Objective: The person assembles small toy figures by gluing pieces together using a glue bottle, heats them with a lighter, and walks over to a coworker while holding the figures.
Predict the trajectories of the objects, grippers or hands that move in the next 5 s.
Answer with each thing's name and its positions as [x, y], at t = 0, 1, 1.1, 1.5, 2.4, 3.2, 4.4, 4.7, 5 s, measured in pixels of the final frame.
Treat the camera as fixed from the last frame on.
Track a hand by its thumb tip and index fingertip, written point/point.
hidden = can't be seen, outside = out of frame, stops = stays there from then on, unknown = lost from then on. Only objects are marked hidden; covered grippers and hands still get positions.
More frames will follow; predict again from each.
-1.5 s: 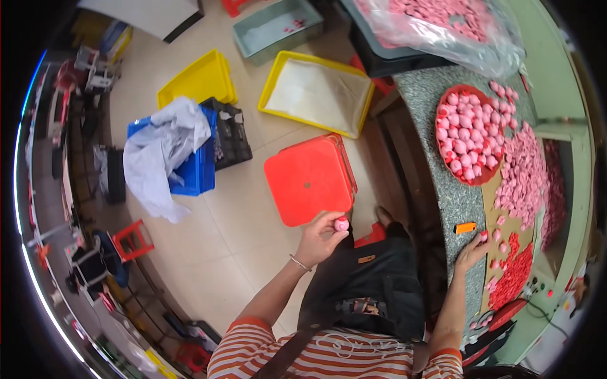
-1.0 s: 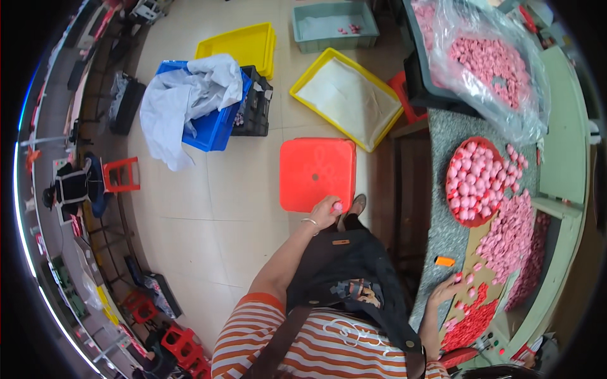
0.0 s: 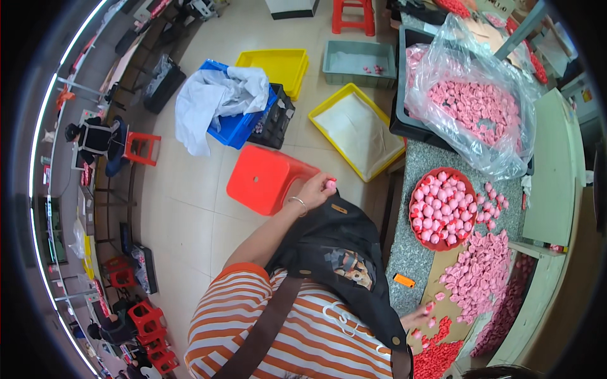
pink and red toy figure: [330, 184] [297, 34] [291, 29] [274, 32] outside outside outside stops
pink and red toy figure: [429, 308] [425, 153] [422, 136] [405, 78] [378, 33] [368, 1] outside stops
left hand: [332, 190]/[331, 179] [299, 40]/[299, 29] [293, 34]/[294, 25] [275, 35]/[274, 28] outside outside outside stops
right hand: [428, 306]/[432, 304] [393, 75]/[395, 76] [395, 73]/[403, 74] [398, 70]/[411, 72] [376, 30]/[375, 32] outside/[364, 1] outside stops

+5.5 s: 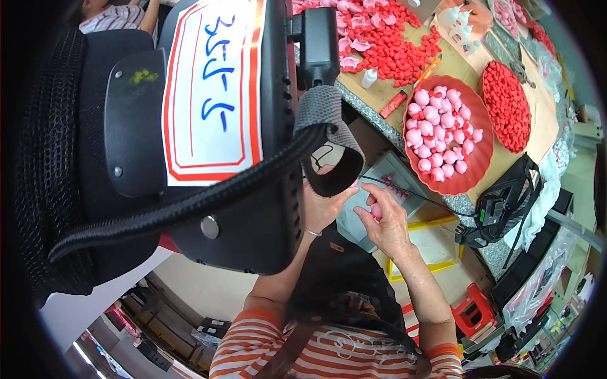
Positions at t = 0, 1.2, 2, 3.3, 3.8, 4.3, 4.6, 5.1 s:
pink and red toy figure: hidden [356, 192] [360, 192] [352, 188] hidden hidden hidden [343, 144]
pink and red toy figure: [377, 210] [392, 225] [400, 209] hidden hidden [378, 207] [373, 222] [378, 235]
left hand: [352, 188]/[351, 169] [365, 203]/[365, 183] [370, 205]/[371, 184] [355, 200]/[355, 181] [354, 199]/[355, 180] [351, 203]/[355, 182] [331, 188]/[329, 168] [324, 173]/[323, 143]
right hand: [359, 211]/[366, 185] [382, 231]/[390, 214] [391, 217]/[402, 197] [375, 217]/[367, 198] [378, 214]/[359, 193] [376, 215]/[355, 197] [369, 230]/[370, 206] [373, 240]/[383, 213]

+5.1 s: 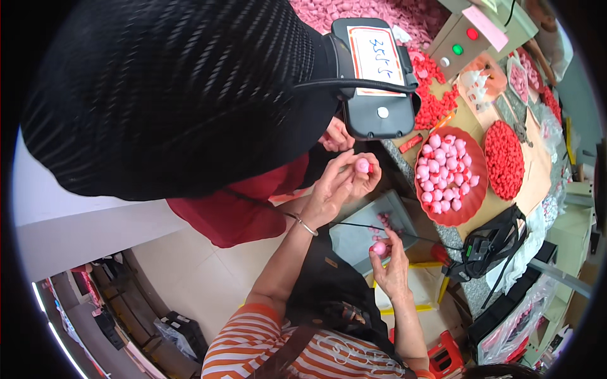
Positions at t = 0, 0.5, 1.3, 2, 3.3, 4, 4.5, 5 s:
pink and red toy figure: [363, 167] [346, 110] stops
left hand: [348, 183]/[353, 159] [348, 220]/[352, 213] [361, 221]/[365, 213] [366, 218]/[369, 211] [375, 217]/[378, 209] unknown

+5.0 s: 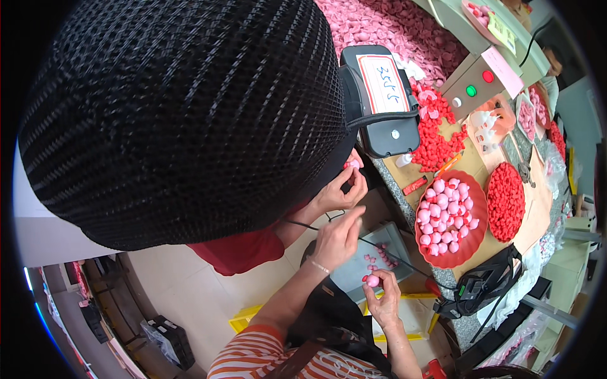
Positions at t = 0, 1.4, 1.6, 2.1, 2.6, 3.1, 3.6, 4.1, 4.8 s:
pink and red toy figure: [353, 165] [353, 165] [353, 165] [353, 165] [353, 165] [353, 165] [353, 165] [395, 237] [425, 280]
pink and red toy figure: [372, 280] [371, 278] [371, 279] [370, 281] [371, 279] [372, 282] [371, 285] [370, 288] [392, 301]
left hand: [358, 221]/[361, 209] [338, 199]/[343, 188] [339, 198]/[344, 187] [337, 202]/[342, 191] [340, 213]/[345, 206] [348, 225]/[352, 217] [355, 233]/[360, 227] [361, 232]/[371, 214] [389, 259]/[400, 245]
right hand: [366, 286]/[375, 275] [365, 285]/[374, 273] [365, 285]/[374, 274] [364, 287]/[373, 275] [366, 286]/[375, 274] [367, 287]/[376, 276] [366, 290]/[375, 280] [364, 293]/[374, 281] [381, 305]/[394, 294]

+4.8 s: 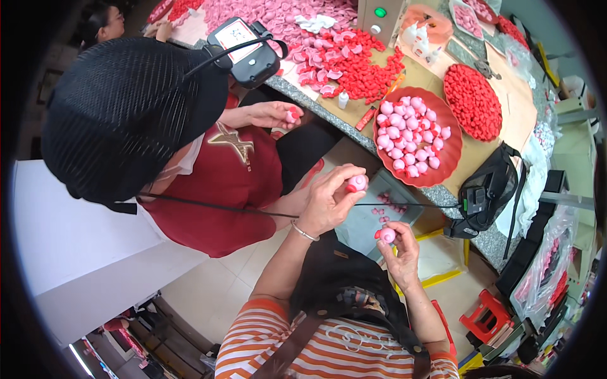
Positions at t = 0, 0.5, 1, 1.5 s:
pink and red toy figure: [357, 184] [403, 220] [411, 228] [415, 240]
pink and red toy figure: [386, 235] [421, 244] [424, 255] [430, 254]
left hand: [358, 191]/[361, 173] [405, 235]/[407, 207] [415, 240]/[417, 217] [417, 253]/[426, 237]
right hand: [377, 243]/[385, 227] [409, 252]/[426, 234] [414, 261]/[431, 246] [421, 258]/[438, 250]

